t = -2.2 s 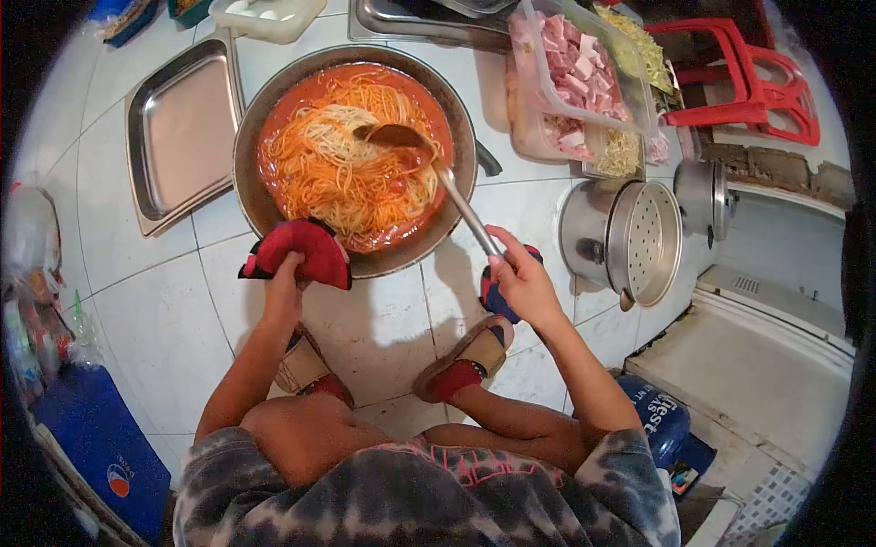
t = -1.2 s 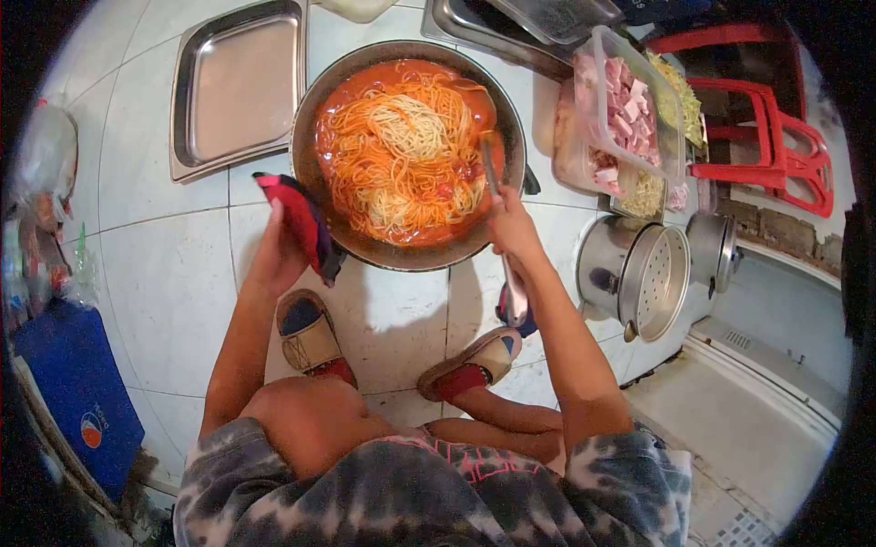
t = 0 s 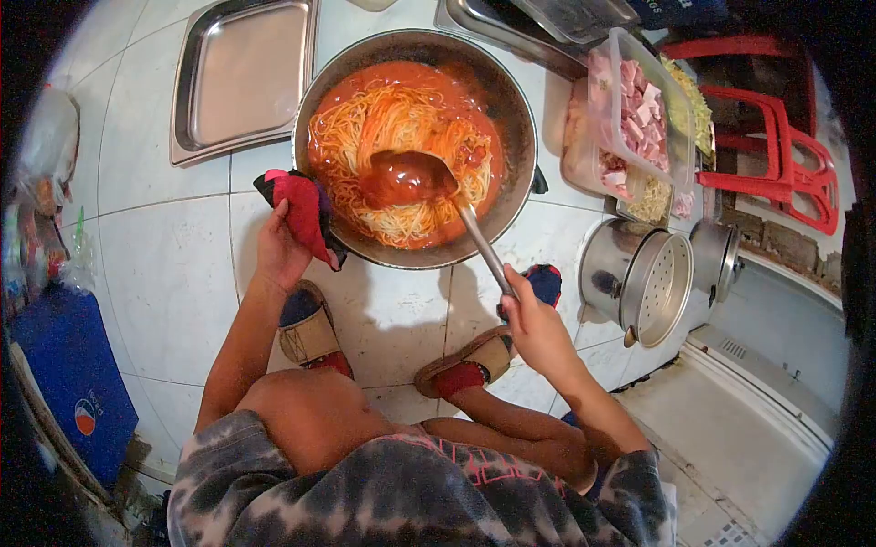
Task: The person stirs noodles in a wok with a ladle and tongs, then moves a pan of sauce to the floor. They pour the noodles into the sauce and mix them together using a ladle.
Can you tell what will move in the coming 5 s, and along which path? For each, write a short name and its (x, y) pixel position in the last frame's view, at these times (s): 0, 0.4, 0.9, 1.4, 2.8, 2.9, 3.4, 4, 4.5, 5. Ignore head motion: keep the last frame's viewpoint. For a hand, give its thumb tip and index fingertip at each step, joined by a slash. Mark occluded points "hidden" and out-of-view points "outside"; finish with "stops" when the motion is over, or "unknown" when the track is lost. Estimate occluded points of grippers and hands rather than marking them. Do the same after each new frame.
long metal ladle: (460, 205) (479, 200) (459, 153) (522, 128) (500, 221) (514, 224) (481, 164) (492, 167) (501, 110) (477, 215)
red and black pot holder: (301, 213) (316, 218) (316, 222) (302, 234) (309, 229) stops
left hand: (281, 199)/(306, 186) (306, 202)/(315, 203) (300, 206)/(312, 202) (275, 222)/(319, 220) (294, 215)/(320, 213) (295, 216)/(322, 216) (293, 213)/(316, 215) (298, 211)/(318, 212) (300, 214)/(321, 215) (306, 217)/(323, 217)
right hand: (506, 301)/(509, 271) (529, 287)/(529, 255) (486, 232)/(490, 204) (558, 213)/(558, 193) (558, 295)/(558, 269) (562, 310)/(564, 281) (499, 243)/(504, 217) (547, 256)/(547, 223) (537, 167)/(537, 148) (475, 198)/(470, 194)

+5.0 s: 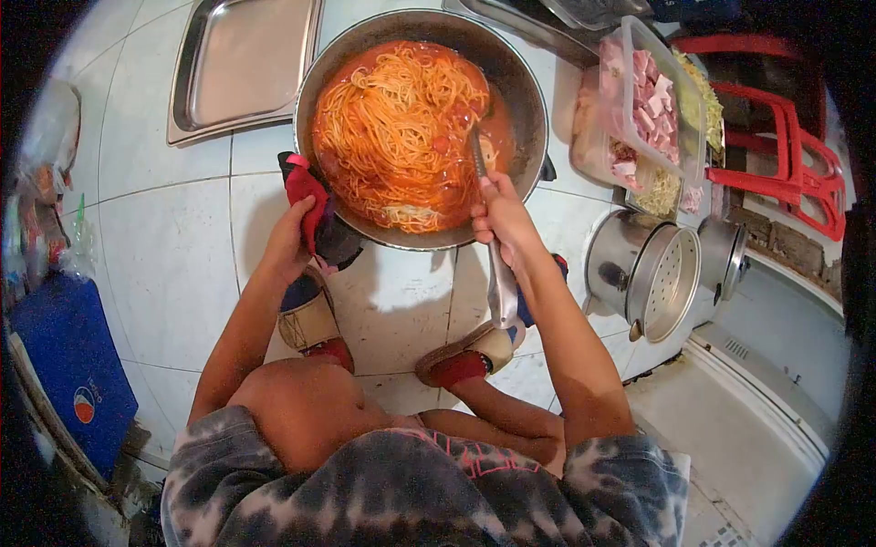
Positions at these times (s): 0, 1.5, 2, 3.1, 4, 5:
long metal ladle: (486, 198) (501, 177) (519, 199) (475, 214) (456, 212) (500, 178)
right hand: (484, 180)/(478, 177) (513, 244)/(517, 224) (543, 277)/(549, 247) (481, 204)/(478, 203) (463, 289)/(469, 262) (525, 249)/(529, 225)

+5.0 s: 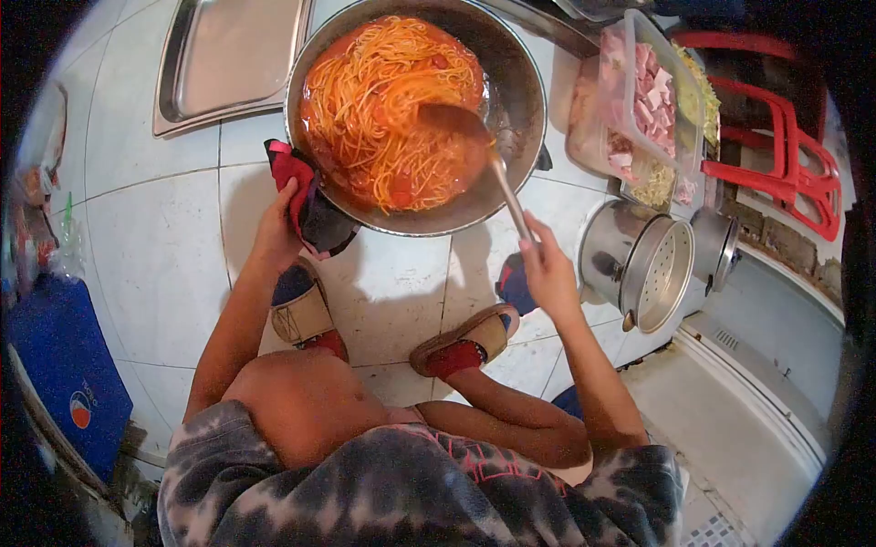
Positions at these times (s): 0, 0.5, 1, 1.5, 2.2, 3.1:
long metal ladle: (498, 170) (507, 186) (498, 55) (470, 77) (547, 192) (476, 153)
red and black pot holder: (308, 198) (304, 196) (288, 172) (277, 160) (280, 157) (291, 167)
left hand: (294, 181)/(318, 180) (289, 176)/(314, 175) (272, 164)/(297, 168) (268, 144)/(284, 142) (271, 140)/(290, 141) (280, 149)/(294, 145)
right hand: (523, 242)/(528, 217) (541, 264)/(545, 234) (530, 96)/(531, 81) (541, 111)/(526, 86) (601, 277)/(598, 245) (518, 238)/(520, 203)

